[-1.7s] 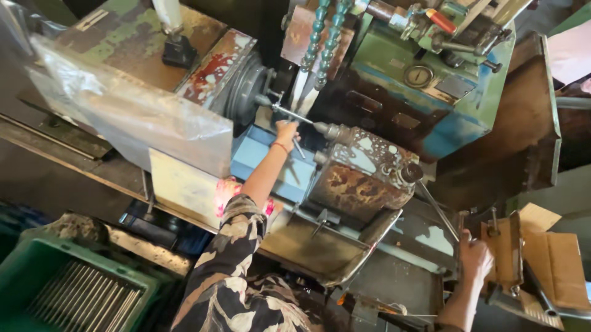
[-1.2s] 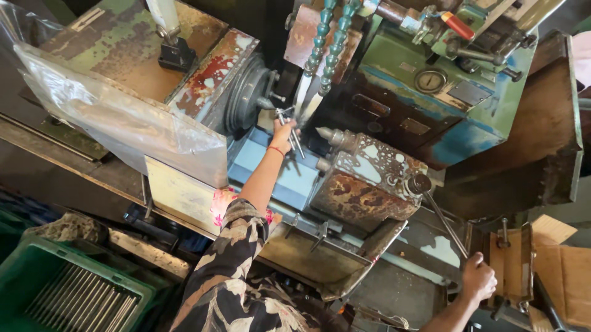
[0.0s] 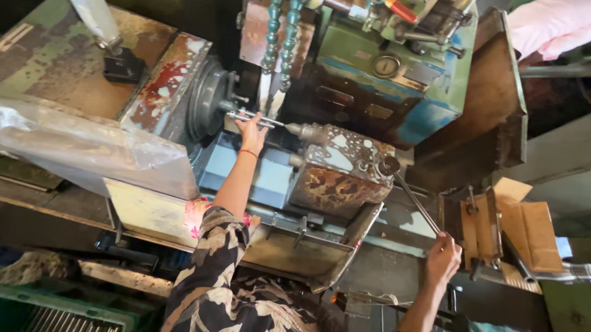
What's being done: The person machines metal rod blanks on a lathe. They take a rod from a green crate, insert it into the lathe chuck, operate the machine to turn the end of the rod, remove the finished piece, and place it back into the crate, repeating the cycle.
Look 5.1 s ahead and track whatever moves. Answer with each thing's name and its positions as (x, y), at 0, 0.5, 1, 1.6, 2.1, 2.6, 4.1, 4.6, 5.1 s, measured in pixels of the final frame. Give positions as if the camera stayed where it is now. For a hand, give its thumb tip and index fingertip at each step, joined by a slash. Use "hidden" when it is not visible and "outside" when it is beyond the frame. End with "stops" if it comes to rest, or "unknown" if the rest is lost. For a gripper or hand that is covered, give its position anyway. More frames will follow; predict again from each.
steel rod: (251, 121) (253, 122) (223, 179) (73, 316) outside outside hidden hidden hidden
metal ring clamp (lathe dog): (243, 112) (242, 112) (233, 121) hidden hidden hidden hidden hidden hidden
metal ring clamp (lathe dog): (233, 114) (232, 113) (226, 169) (82, 304) outside outside outside outside outside
left hand: (261, 109)/(241, 103) (258, 106)/(241, 105) (236, 175)/(235, 183) (98, 300)/(86, 309) outside outside outside outside outside
right hand: (442, 232)/(444, 236) (425, 252)/(432, 251) (359, 303)/(353, 304) (241, 270)/(233, 271) outside outside outside outside outside

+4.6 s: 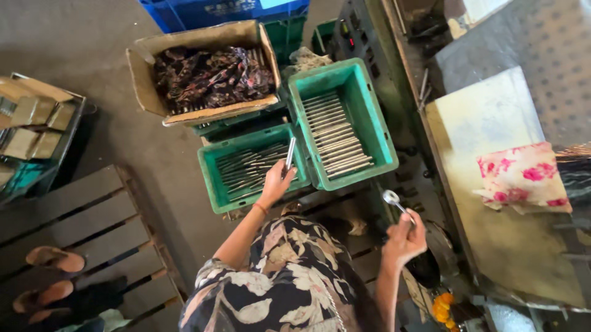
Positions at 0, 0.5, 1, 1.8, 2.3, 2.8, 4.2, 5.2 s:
steel rod: (290, 155) (371, 173) (384, 196) (393, 195) (380, 217) (379, 227) (388, 187) outside
metal ring clamp (lathe dog): (392, 198) (383, 171) (389, 196) (396, 194) (415, 211) (416, 214) (421, 160) hidden
left hand: (297, 167)/(290, 168) (376, 183)/(386, 162) (390, 213)/(396, 197) (411, 209)/(404, 202) (424, 227)/(418, 224) (430, 226)/(418, 223) (413, 156)/(400, 160) outside
right hand: (406, 215)/(408, 212) (399, 191)/(400, 185) (409, 206)/(397, 204) (406, 219)/(412, 212) (408, 247)/(397, 243) (418, 245)/(407, 255) (517, 197)/(500, 202) outside

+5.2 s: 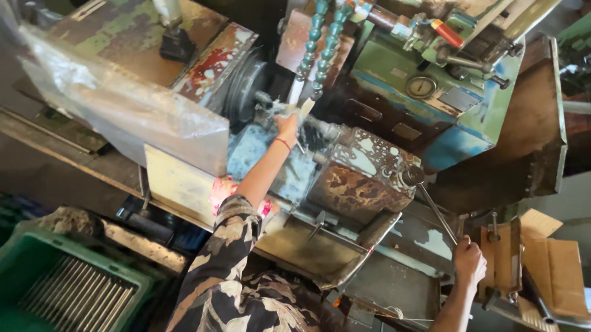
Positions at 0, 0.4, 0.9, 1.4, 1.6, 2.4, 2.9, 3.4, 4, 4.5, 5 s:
steel rod: (294, 113) (294, 113) (294, 113) (292, 119) (296, 123) (293, 119) (287, 115) (287, 115) (250, 162) (127, 236) (68, 305)
steel rod: (296, 141) (297, 142) (298, 142) (298, 133) (299, 137) (298, 119) (295, 114) (294, 114) (289, 115) (289, 115) hidden
metal ring clamp (lathe dog): hidden hidden hidden (277, 107) (283, 108) (275, 107) (269, 108) (269, 107) (257, 154) (136, 226) (84, 294)
metal ring clamp (lathe dog): hidden hidden hidden hidden hidden (282, 106) (277, 105) (276, 105) (264, 108) hidden hidden
long steel tailstock lever: (438, 214) (439, 215) (439, 215) (435, 216) (439, 212) (438, 212) (434, 217) (441, 221) (432, 230) stops
left hand: (298, 106)/(283, 106) (299, 105)/(294, 109) (297, 106)/(294, 106) (298, 109)/(291, 104) (306, 110)/(298, 105) (301, 107)/(285, 100) (295, 104)/(276, 96) (290, 98)/(280, 96) (270, 163)/(265, 167) (153, 227)/(147, 228) (99, 280)/(101, 295)
right hand: (465, 230)/(464, 242) (469, 232)/(464, 248) (472, 233)/(465, 248) (469, 240)/(461, 256) (476, 235)/(469, 249) (479, 234)/(470, 247) (463, 241)/(461, 252) (476, 254)/(472, 257) (365, 315)/(359, 310) (356, 312)/(350, 321) (119, 284)/(121, 295)

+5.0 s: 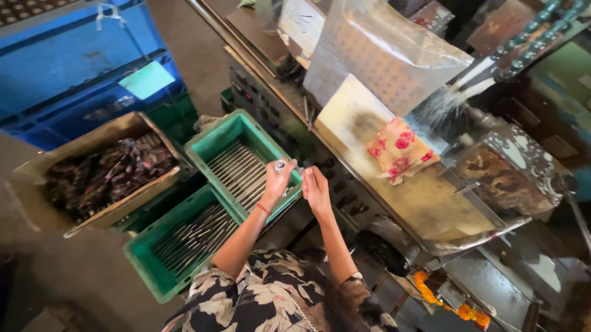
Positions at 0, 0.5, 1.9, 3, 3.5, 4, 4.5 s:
steel rod: (280, 167) (260, 173) (262, 175) hidden hidden hidden hidden
steel rod: hidden hidden hidden hidden hidden (227, 208) (291, 210)
metal ring clamp (lathe dog): (284, 167) (264, 172) (265, 174) (333, 213) (319, 208) (296, 201) (304, 192)
left hand: (295, 161)/(291, 173) (276, 165)/(266, 178) (273, 162)/(271, 176) (222, 240)/(214, 244) (198, 250)/(197, 250) (234, 212)/(232, 209) (303, 199)/(308, 187)
right hand: (309, 169)/(303, 179) (293, 169)/(287, 177) (283, 174)/(283, 170) (349, 221)/(348, 219) (335, 216)/(334, 213) (313, 207)/(313, 202) (321, 204)/(321, 199)

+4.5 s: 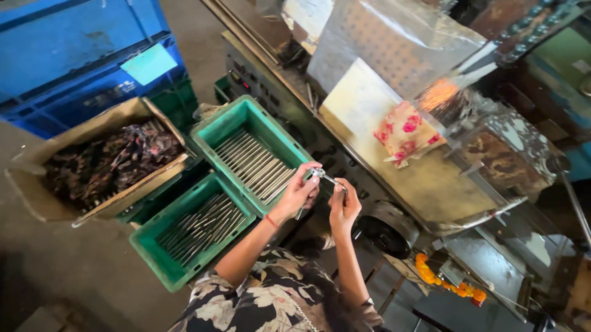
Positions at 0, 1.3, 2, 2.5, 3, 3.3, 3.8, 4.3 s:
steel rod: (307, 192) (354, 190) (339, 215) (334, 205) (387, 132) (459, 117) (461, 103) (458, 100)
metal ring clamp (lathe dog): (319, 173) (353, 188) (359, 190) (354, 184) (386, 133) hidden hidden hidden
left hand: (319, 180)/(322, 169) (369, 196)/(362, 192) (375, 195)/(366, 197) (359, 187)/(354, 187) (393, 143)/(389, 134) (486, 99)/(477, 104) (471, 72)/(463, 74) (469, 72)/(463, 66)
right hand: (337, 185)/(336, 180) (368, 210)/(366, 202) (373, 217)/(367, 229) (358, 209)/(368, 220) (513, 193)/(512, 204) outside outside outside

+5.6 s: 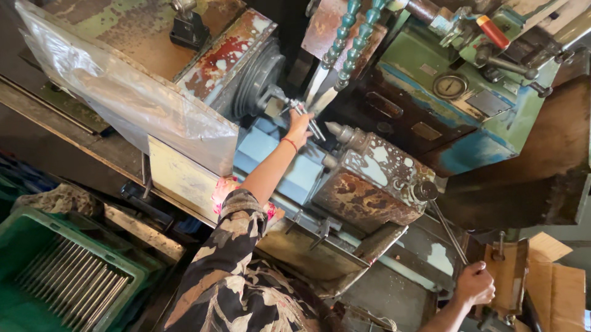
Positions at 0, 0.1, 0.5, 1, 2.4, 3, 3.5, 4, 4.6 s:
steel rod: (307, 124) (305, 121) (299, 115) (299, 113) (179, 224) (63, 285) (17, 323) (20, 307) (62, 318)
steel rod: (312, 124) (311, 124) (306, 114) (306, 113) (273, 133) hidden hidden hidden hidden
metal ring clamp (lathe dog): (289, 106) (288, 107) (280, 104) (280, 104) (180, 220) (62, 285) (18, 320) (22, 304) (114, 277)
long steel tailstock lever: (450, 232) (449, 233) (446, 235) (444, 235) (449, 248) hidden hidden hidden hidden
left hand: (316, 109)/(305, 100) (314, 108)/(302, 98) (308, 101)/(291, 93) (307, 101)/(290, 92) (195, 226)/(179, 218) (79, 272)/(87, 284) (34, 301)/(33, 322) (37, 291)/(48, 304) (66, 315)/(78, 303)
right hand: (487, 257)/(477, 269) (487, 258)/(471, 273) (475, 258)/(466, 272) (471, 259)/(466, 275) (350, 320)/(342, 316) (101, 281)/(101, 291) (53, 307)/(50, 306) (50, 303)/(53, 296) (133, 295)/(142, 283)

